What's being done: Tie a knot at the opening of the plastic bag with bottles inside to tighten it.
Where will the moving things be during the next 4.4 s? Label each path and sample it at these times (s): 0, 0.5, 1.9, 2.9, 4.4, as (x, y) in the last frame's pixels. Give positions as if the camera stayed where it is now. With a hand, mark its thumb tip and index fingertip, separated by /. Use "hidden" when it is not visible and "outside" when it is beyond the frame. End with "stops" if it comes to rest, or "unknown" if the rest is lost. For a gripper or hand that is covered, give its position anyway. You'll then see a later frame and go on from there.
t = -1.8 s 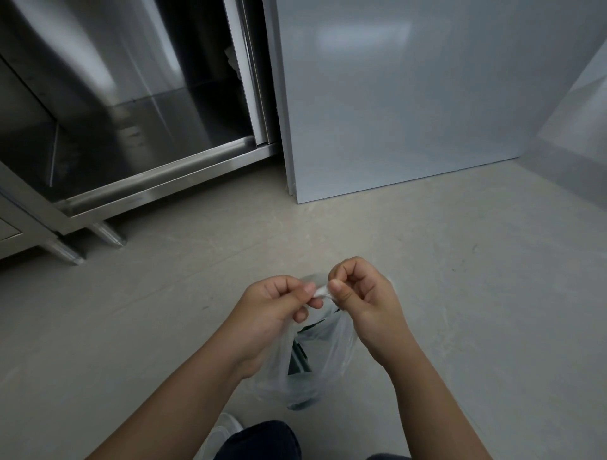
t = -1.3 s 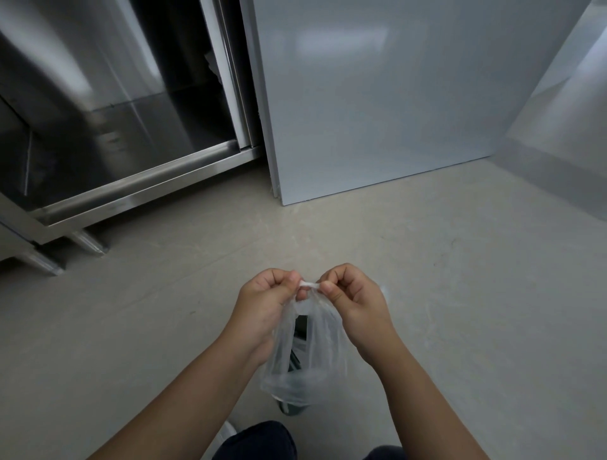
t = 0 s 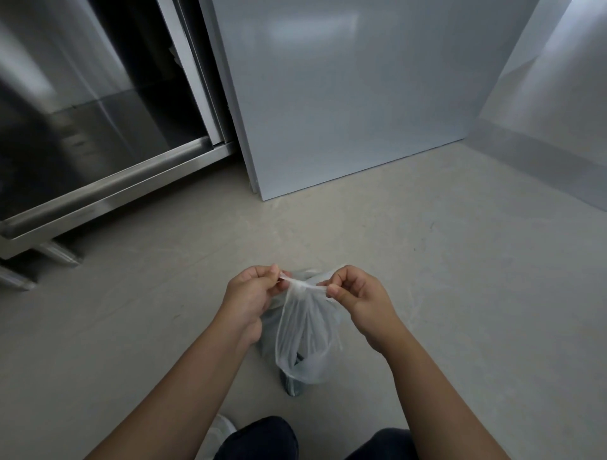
clear plastic bag of dark green bottles: (300, 332) (293, 304) (275, 315) (300, 351) (299, 343)
left hand: (280, 267)/(283, 272) (241, 259)/(247, 261) (179, 265)/(192, 272) (198, 271)/(200, 281) (273, 266)/(287, 270)
right hand: (326, 288)/(330, 291) (360, 273)/(362, 281) (388, 256)/(380, 261) (397, 261)/(396, 273) (281, 285)/(278, 264)

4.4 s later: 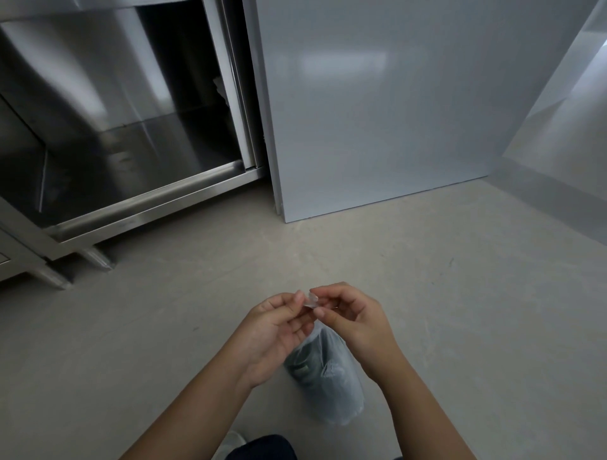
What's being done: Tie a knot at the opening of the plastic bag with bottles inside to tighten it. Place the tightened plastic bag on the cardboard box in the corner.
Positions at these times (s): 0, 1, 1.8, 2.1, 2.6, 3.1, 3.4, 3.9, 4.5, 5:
clear plastic bag of dark green bottles: (324, 370) (304, 358) (221, 295) hidden hidden hidden hidden hidden hidden hidden
left hand: (304, 295)/(316, 299) (269, 285)/(283, 282) (76, 258)/(107, 282) unknown
right hand: (310, 312)/(309, 293) (301, 287)/(304, 290) (295, 282)/(284, 278) unknown

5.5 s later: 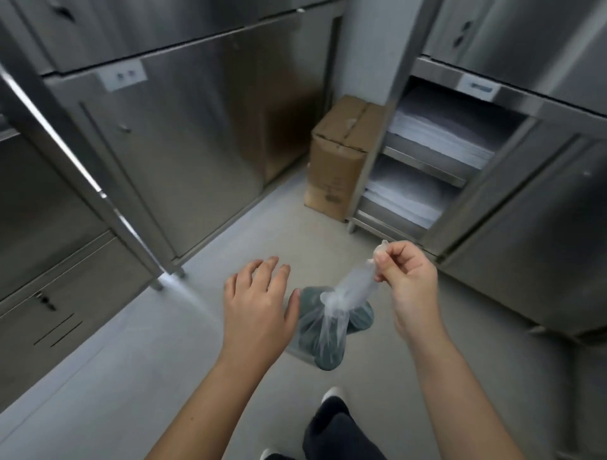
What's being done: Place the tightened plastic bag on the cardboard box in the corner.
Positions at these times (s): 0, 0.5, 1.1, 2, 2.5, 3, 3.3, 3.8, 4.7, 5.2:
clear plastic bag of dark green bottles: (329, 322) (312, 198) (335, 119) (340, 42) (360, 44) (364, 40) (365, 35) (365, 35) (377, 78) (377, 81)
left hand: (293, 291)/(281, 275) (277, 179)/(269, 179) (308, 112)/(303, 116) (330, 38)/(328, 44) (346, 31)/(343, 37) (354, 29)/(355, 31) (354, 24)/(354, 24) (358, 21)/(357, 22) (371, 42)/(368, 48) (369, 46)/(369, 49)
right hand: (374, 250)/(377, 259) (319, 147)/(322, 146) (341, 95)/(343, 92) (351, 29)/(351, 24) (369, 26)/(368, 23) (378, 27)/(377, 27) (376, 23)/(376, 18) (378, 23)/(380, 19) (399, 76)/(399, 72) (396, 79)/(398, 76)

